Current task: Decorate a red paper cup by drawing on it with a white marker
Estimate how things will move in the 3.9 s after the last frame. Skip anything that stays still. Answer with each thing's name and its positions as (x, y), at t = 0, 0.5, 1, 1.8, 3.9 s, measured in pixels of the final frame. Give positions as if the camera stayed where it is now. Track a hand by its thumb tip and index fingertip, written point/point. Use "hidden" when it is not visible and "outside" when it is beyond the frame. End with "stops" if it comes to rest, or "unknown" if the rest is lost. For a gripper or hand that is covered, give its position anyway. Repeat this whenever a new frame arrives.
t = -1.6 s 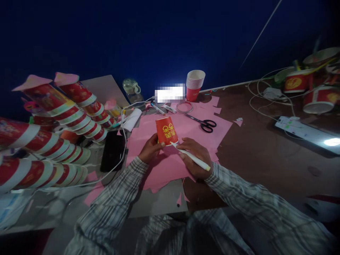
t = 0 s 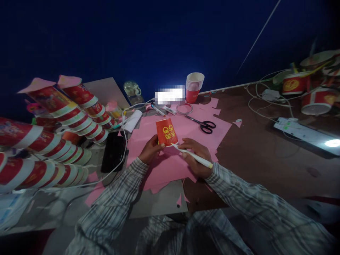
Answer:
red paper cup with yellow print: (167, 133) (167, 133) (167, 134) (172, 137) (174, 140)
white marker: (194, 157) (197, 154) (199, 151) (195, 152) (194, 154)
left hand: (166, 145)/(166, 135) (166, 144)/(166, 135) (167, 145)/(167, 135) (174, 151)/(171, 135) (180, 155)/(172, 137)
right hand: (183, 151)/(178, 148) (186, 149)/(180, 147) (189, 146)/(183, 145) (185, 149)/(180, 138) (183, 150)/(178, 142)

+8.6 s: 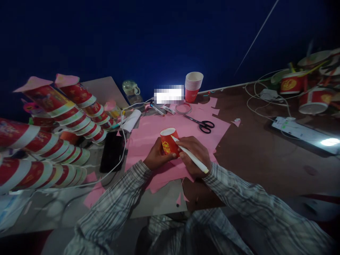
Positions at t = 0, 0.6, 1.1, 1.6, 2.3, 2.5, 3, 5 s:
red paper cup with yellow print: (171, 142) (173, 141) (172, 141) (169, 141) (170, 143) (170, 143) (170, 141) (162, 134)
white marker: (192, 157) (197, 146) (195, 149) (192, 153) (196, 151) (197, 152) (196, 152) (183, 140)
left hand: (178, 155)/(172, 140) (178, 161)/(174, 138) (176, 158)/(172, 138) (176, 154)/(168, 139) (175, 155)/(170, 139) (175, 154)/(170, 139) (175, 154)/(169, 140) (172, 148)/(166, 134)
right hand: (180, 153)/(175, 144) (186, 142)/(182, 135) (185, 146)/(179, 138) (182, 149)/(176, 142) (184, 146)/(179, 141) (185, 148)/(180, 143) (185, 148)/(179, 143) (177, 142)/(175, 127)

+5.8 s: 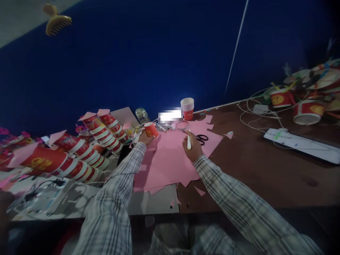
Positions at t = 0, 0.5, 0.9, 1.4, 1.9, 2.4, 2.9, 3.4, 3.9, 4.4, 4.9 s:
red paper cup with yellow print: (156, 138) (153, 134) (151, 132) stops
white marker: (189, 142) (188, 142) (188, 143) (197, 140) (180, 147) (179, 149) (177, 151) (178, 153) (176, 150) (152, 143) (150, 141)
yellow marker cap: hidden hidden (151, 144) (154, 146) (162, 152) (161, 152) (165, 155) (166, 159) (164, 154) (151, 149) (142, 145)
pink paper sheets: (173, 156) (173, 156) (173, 156) (173, 156) (173, 156) (173, 156) (173, 156) (173, 156) (173, 156) (173, 155) (174, 165)
black scissors: (199, 138) (199, 138) (199, 138) (199, 138) (199, 138) (199, 138) (199, 138) (199, 138) (199, 138) (199, 138) (192, 148)
thin tape ring: (182, 125) (182, 125) (182, 125) (182, 125) (182, 125) (182, 125) (182, 125) (182, 125) (182, 125) (182, 125) (176, 134)
right hand: (183, 141)/(184, 133) (182, 142)/(183, 132) (182, 143)/(182, 133) (195, 134)/(187, 132) (177, 145)/(175, 145) (175, 147)/(173, 148) (171, 150)/(170, 153) (171, 149)/(169, 155) (171, 147)/(167, 150) (177, 156)/(181, 145) (176, 157)/(178, 154)

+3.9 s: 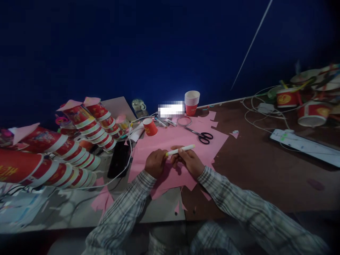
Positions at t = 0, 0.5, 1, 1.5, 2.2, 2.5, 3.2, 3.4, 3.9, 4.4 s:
white marker: (181, 149) (151, 140) (148, 138) stops
yellow marker cap: (167, 154) (151, 147) (139, 141) stops
white glue stick: hidden hidden (164, 123) (166, 134) (169, 154) (170, 154) (168, 156) (164, 156) (164, 159) (166, 158)
pink paper sheets: (175, 156) (175, 154) (178, 166) (175, 170) stops
black scissors: (200, 136) (200, 136) (197, 147) stops
thin tape ring: (184, 121) (184, 121) (178, 131) (179, 131) stops
left hand: (165, 155)/(166, 153) (146, 147)/(143, 140) (169, 161)/(170, 152) (171, 163)/(171, 153) (163, 151)/(163, 144) (164, 154)/(166, 145) (166, 157)/(167, 149) (162, 155)/(163, 151) (164, 158)/(167, 156) (167, 157)/(167, 155)
right hand: (177, 148)/(171, 150) (179, 156)/(183, 143) (180, 158)/(181, 153) (161, 126)/(166, 122) (171, 158)/(169, 153) (172, 156)/(169, 154) (170, 160)/(167, 157) (168, 160)/(167, 160) (168, 166)/(168, 170) (168, 168)/(173, 167)

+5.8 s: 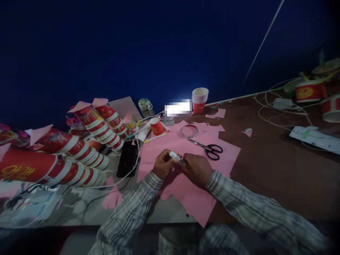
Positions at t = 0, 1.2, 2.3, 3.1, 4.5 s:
white glue stick: (176, 158) (174, 157) (196, 127) hidden hidden
right hand: (180, 165)/(182, 165) (179, 168)/(176, 167) (198, 133)/(200, 132) (177, 123)/(177, 121) (186, 132)/(187, 127)

